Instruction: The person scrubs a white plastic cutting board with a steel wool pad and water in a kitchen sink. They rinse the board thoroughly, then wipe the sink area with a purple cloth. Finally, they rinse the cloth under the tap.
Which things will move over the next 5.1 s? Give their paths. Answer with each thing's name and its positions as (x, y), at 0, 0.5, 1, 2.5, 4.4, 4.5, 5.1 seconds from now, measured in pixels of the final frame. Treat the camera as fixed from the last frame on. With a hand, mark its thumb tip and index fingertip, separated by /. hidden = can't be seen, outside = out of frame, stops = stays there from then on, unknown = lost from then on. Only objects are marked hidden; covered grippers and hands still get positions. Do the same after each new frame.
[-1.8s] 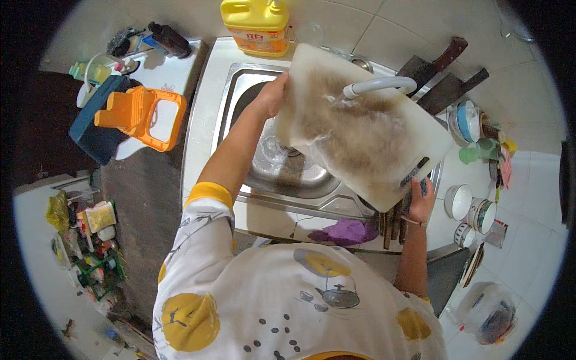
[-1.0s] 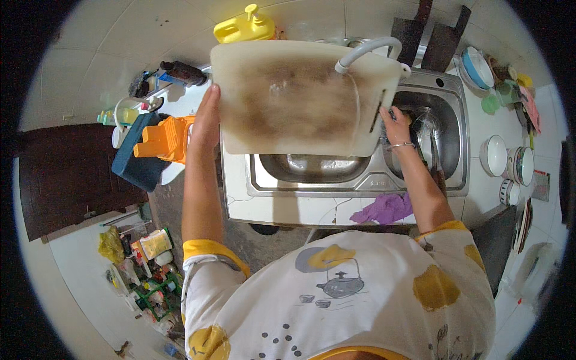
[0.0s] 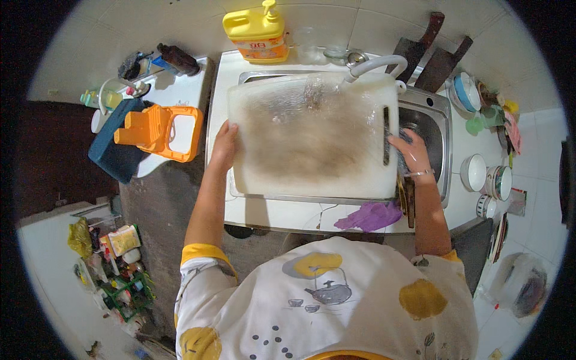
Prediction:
white plastic cutting board: (312, 137) (368, 133) (356, 140) (331, 136) (284, 166) (285, 172) (311, 166)
steel wool pad: (405, 140) (441, 167) hidden (401, 147) (337, 134) (346, 131) (386, 135)
left hand: (238, 123)/(243, 117) (302, 105)/(305, 101) (288, 102)/(297, 108) (255, 104)/(267, 106) (199, 203)/(211, 186) (169, 214)/(191, 176) (232, 193)/(239, 178)
right hand: (392, 137)/(399, 131) (434, 147)/(440, 144) (402, 162)/(400, 155) (390, 145)/(388, 139) (341, 136)/(337, 143) (352, 142)/(347, 143) (381, 153)/(384, 135)

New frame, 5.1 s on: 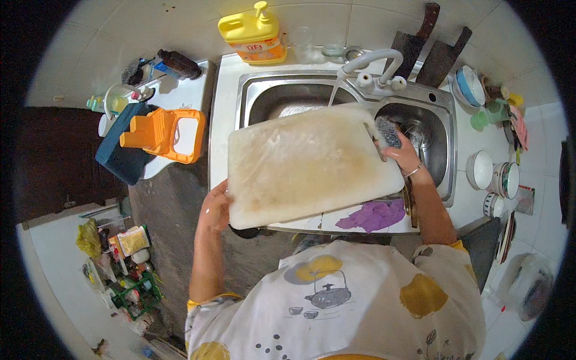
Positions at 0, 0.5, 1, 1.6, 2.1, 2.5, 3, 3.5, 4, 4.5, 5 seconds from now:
white plastic cutting board: (311, 166) (346, 157) (378, 143) (374, 111) (315, 107) (275, 109) (288, 144) (332, 143) (358, 125) (351, 122) (343, 140)
steel wool pad: (388, 132) (435, 158) (455, 175) (450, 154) (402, 129) (362, 119) (367, 113) (422, 135) (436, 139) (436, 146) (428, 151)
left hand: (232, 193)/(240, 178) (278, 142)/(283, 153) (301, 117)/(313, 120) (292, 91)/(306, 91) (229, 96)/(245, 96) (187, 114)/(201, 109) (205, 149)/(210, 144) (261, 152)/(266, 144) (294, 124)/(297, 114) (282, 114)/(288, 107) (281, 127)/(286, 122)
right hand: (382, 151)/(386, 133) (422, 170)/(431, 152) (438, 181)/(463, 159) (435, 156)/(446, 145) (389, 133)/(397, 128) (350, 121)/(359, 113) (358, 123)/(369, 116) (412, 136)/(414, 131) (421, 147)/(426, 144) (423, 144)/(423, 145) (417, 146)/(417, 146)

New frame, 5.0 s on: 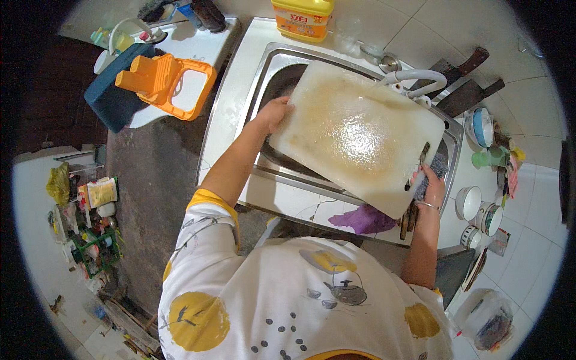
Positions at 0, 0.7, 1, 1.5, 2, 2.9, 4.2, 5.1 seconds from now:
white plastic cutting board: (356, 138) (384, 153) (386, 151) (380, 148) (353, 117) (284, 112) (275, 130) (294, 134)
steel wool pad: (434, 173) (444, 191) (443, 188) (439, 176) (424, 163) (375, 106) (334, 136) hidden
left hand: (295, 107)/(300, 103) (318, 82)/(327, 89) (333, 75)/(331, 79) (327, 86)/(324, 77) (288, 66)/(297, 74) (219, 94)/(226, 85) (232, 182)/(229, 159) (251, 183)/(249, 160)
right hand: (426, 165)/(425, 164) (426, 195)/(430, 182) (426, 195)/(429, 180) (423, 186)/(426, 171) (411, 161)/(411, 158) (370, 103)/(370, 108) (344, 115)/(352, 123) (384, 94)/(395, 86)

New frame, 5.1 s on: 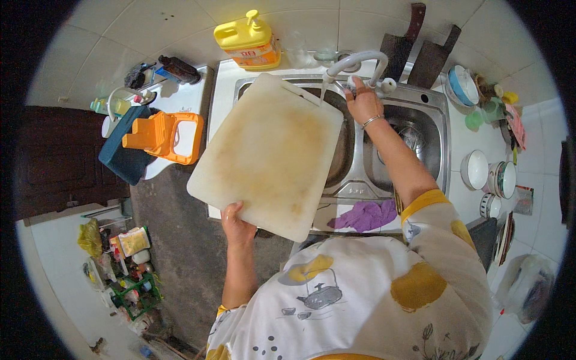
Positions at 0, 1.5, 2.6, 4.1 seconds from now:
white plastic cutting board: (268, 155) (256, 157) (256, 170) (277, 104)
left hand: (239, 204)/(237, 186) (229, 204)/(228, 184) (198, 204)/(204, 187) (208, 145)/(226, 130)
right hand: (346, 92)/(356, 80) (385, 82)/(391, 75) (326, 107)/(332, 121) (352, 70)/(376, 72)

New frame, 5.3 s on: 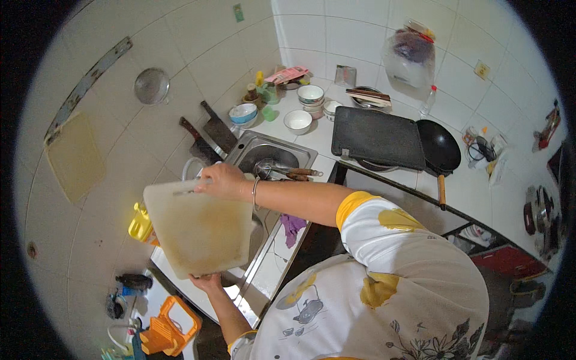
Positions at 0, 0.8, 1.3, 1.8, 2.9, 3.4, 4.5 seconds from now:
white plastic cutting board: (203, 227) (274, 164) (371, 143) (367, 146) (373, 133) stops
purple cloth: (292, 226) (292, 226) (292, 226) (292, 226) (292, 226) (278, 236) (235, 209)
left hand: (188, 271)/(197, 260) (204, 201)/(211, 194) (325, 131)/(323, 129) (318, 135)/(315, 133) (230, 234)/(218, 228) (277, 245)/(267, 233) (235, 218)/(231, 215)
right hand: (199, 190)/(209, 184) (321, 140)/(323, 149) (415, 151)/(415, 154) (410, 151)/(414, 155) (295, 186)/(289, 183) (282, 228)/(278, 223) (240, 204)/(233, 200)

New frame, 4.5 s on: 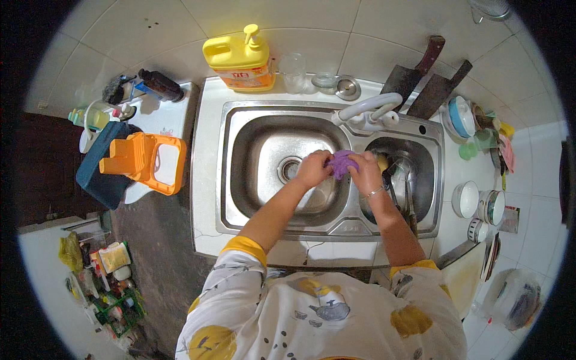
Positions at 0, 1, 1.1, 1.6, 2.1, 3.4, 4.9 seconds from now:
purple cloth: (342, 163) (302, 114) (273, 115) (242, 146) (224, 95) (209, 174) (215, 143)
left hand: (330, 167)/(331, 159) (281, 130)/(283, 114) (255, 129)/(255, 115) (233, 153)/(231, 149) (220, 102)/(221, 88) (212, 193)/(208, 177) (215, 162)/(216, 146)
right hand: (351, 168)/(352, 156) (309, 133)/(305, 119) (290, 131)/(281, 115) (255, 141)/(249, 135) (235, 119)/(232, 102) (235, 130)/(231, 124) (229, 148)/(232, 136)

